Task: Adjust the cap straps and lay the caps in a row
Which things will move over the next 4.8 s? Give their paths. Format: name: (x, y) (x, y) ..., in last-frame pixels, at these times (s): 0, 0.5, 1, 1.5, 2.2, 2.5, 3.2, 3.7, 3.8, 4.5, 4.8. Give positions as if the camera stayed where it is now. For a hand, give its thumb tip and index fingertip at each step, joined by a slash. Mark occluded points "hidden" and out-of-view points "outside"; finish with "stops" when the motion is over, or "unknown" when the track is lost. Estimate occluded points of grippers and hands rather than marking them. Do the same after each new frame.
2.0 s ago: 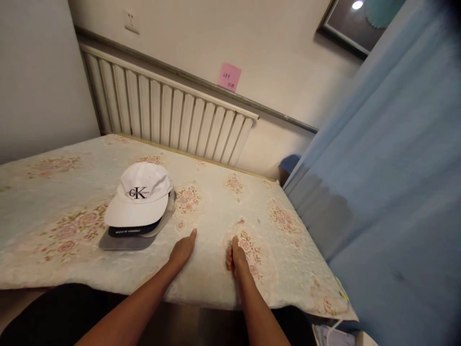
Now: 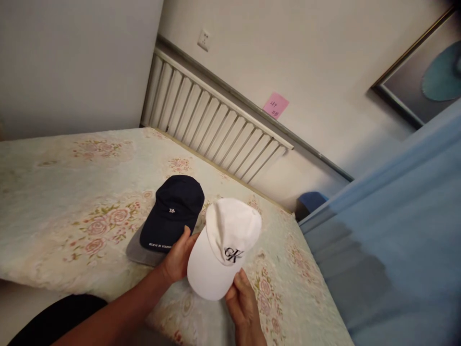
white baseball cap with CK logo: (225, 246) (221, 282) (226, 291) (247, 322) outside (276, 302) (257, 319) (263, 327) (265, 332) (266, 331) (260, 327)
left hand: (196, 227)/(214, 236) (211, 253)/(219, 250) (210, 252)/(218, 251) (223, 276)/(233, 279) (265, 306)/(260, 301) (282, 280)/(270, 277) (251, 308)/(247, 311) (261, 332)/(258, 329) (262, 334)/(260, 331) (265, 330)/(263, 329) (264, 330)/(263, 328)
right hand: (234, 271)/(234, 260) (245, 289)/(240, 276) (255, 305)/(249, 280) (284, 321)/(277, 297) (302, 344)/(291, 311) (305, 289)/(304, 286) (292, 344)/(279, 327) (290, 330)/(288, 338) (292, 327)/(290, 330) (303, 330)/(297, 329) outside

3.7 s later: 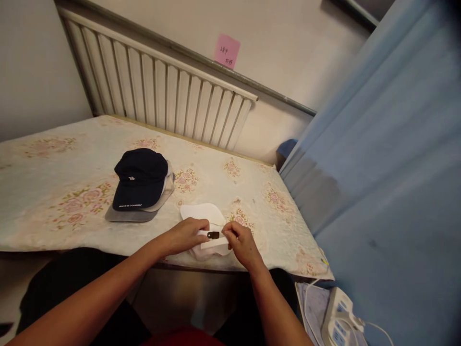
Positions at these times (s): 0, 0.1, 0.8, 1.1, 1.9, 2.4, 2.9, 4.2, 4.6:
left hand: (205, 238)/(206, 237) (207, 239)/(208, 238) (208, 236)/(209, 236) (206, 236)/(208, 236) (201, 237)/(203, 237) (206, 234)/(208, 236) (204, 235)/(196, 242) (209, 219)/(214, 220) (206, 218)/(206, 219)
right hand: (226, 231)/(224, 235) (227, 229)/(225, 231) (232, 227)/(229, 228) (222, 256)/(214, 246) (227, 245)/(226, 234) (210, 235)/(210, 240) (234, 219)/(234, 227) (231, 233)/(222, 223) (195, 250)/(192, 228)

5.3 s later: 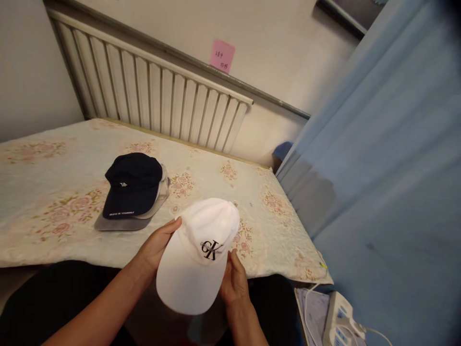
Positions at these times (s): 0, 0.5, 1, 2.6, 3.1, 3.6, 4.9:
white baseball cap with CK logo: (202, 252) (209, 257) (209, 263) (224, 271) (219, 268) (212, 265) (206, 273)
left hand: (188, 220)/(201, 222) (191, 228)/(211, 235) (194, 232)/(212, 238) (205, 258)/(218, 256) (202, 254)/(215, 261) (197, 253)/(211, 262) (179, 248)/(193, 237)
right hand: (232, 245)/(216, 242) (251, 239)/(227, 232) (243, 242)/(224, 238) unknown

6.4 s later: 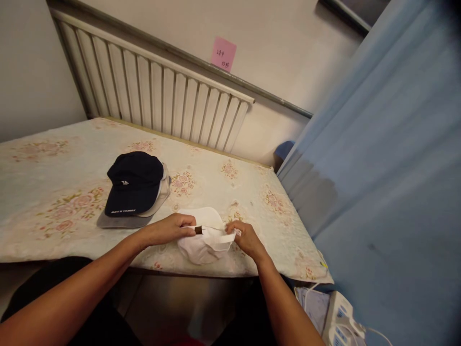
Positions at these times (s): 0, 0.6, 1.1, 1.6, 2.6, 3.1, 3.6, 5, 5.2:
left hand: (195, 233)/(188, 234) (200, 239)/(195, 241) (201, 238)/(203, 235) (202, 245)/(206, 239) (207, 242)/(207, 238) (198, 244)/(196, 239) (194, 248)/(192, 243) (189, 255)/(189, 247) (190, 256)/(190, 248)
right hand: (231, 235)/(229, 236) (221, 250)/(220, 253) (212, 235)/(213, 243) (211, 233)/(210, 243) (208, 236)/(204, 237) (213, 229)/(209, 236) (212, 227)/(209, 225) (201, 246)/(202, 252) (200, 247)/(202, 252)

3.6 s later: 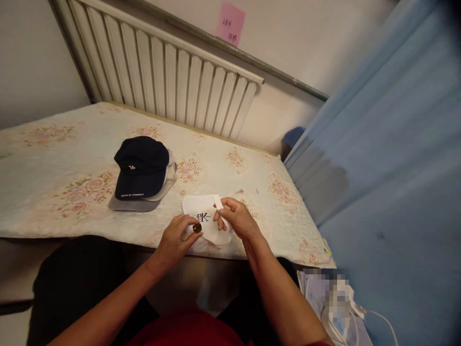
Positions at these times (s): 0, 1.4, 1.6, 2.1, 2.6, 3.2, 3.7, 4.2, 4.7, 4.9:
left hand: (201, 231)/(199, 226) (196, 237)/(197, 230) (197, 238)/(197, 231) (197, 238)/(198, 231) (198, 239)/(199, 232) (200, 239)/(200, 231) (199, 238)/(198, 231) (198, 240)/(198, 227) (196, 230)/(201, 231) (199, 232)/(199, 238)
right hand: (219, 211)/(216, 210) (207, 229)/(209, 235) (207, 230)/(209, 235) (206, 232)/(208, 236) (201, 235)/(205, 240) (206, 234)/(207, 237) (212, 233)/(211, 236) (208, 233)/(205, 232) (225, 230)/(218, 229) (229, 229)/(222, 230)

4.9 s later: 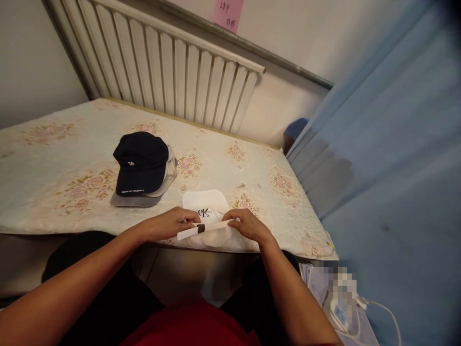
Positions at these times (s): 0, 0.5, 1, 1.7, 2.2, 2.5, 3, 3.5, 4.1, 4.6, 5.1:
left hand: (199, 227)/(199, 232) (200, 220)/(193, 220) (199, 213)/(199, 217) (203, 227)/(199, 226) (200, 228)/(200, 225) (202, 228)/(198, 226) (201, 228)/(198, 227) (204, 228)/(199, 227) (202, 229)/(197, 233) (207, 226)/(198, 233) (206, 229)/(204, 234)
right hand: (230, 223)/(222, 225) (232, 221)/(226, 222) (232, 221)/(226, 221) (236, 239)/(233, 238) (217, 251)/(210, 238) (210, 246)/(201, 241) (233, 225)/(228, 218) (225, 222)/(222, 226) (225, 221)/(224, 228) (227, 223)/(226, 229) (228, 225)/(226, 228)

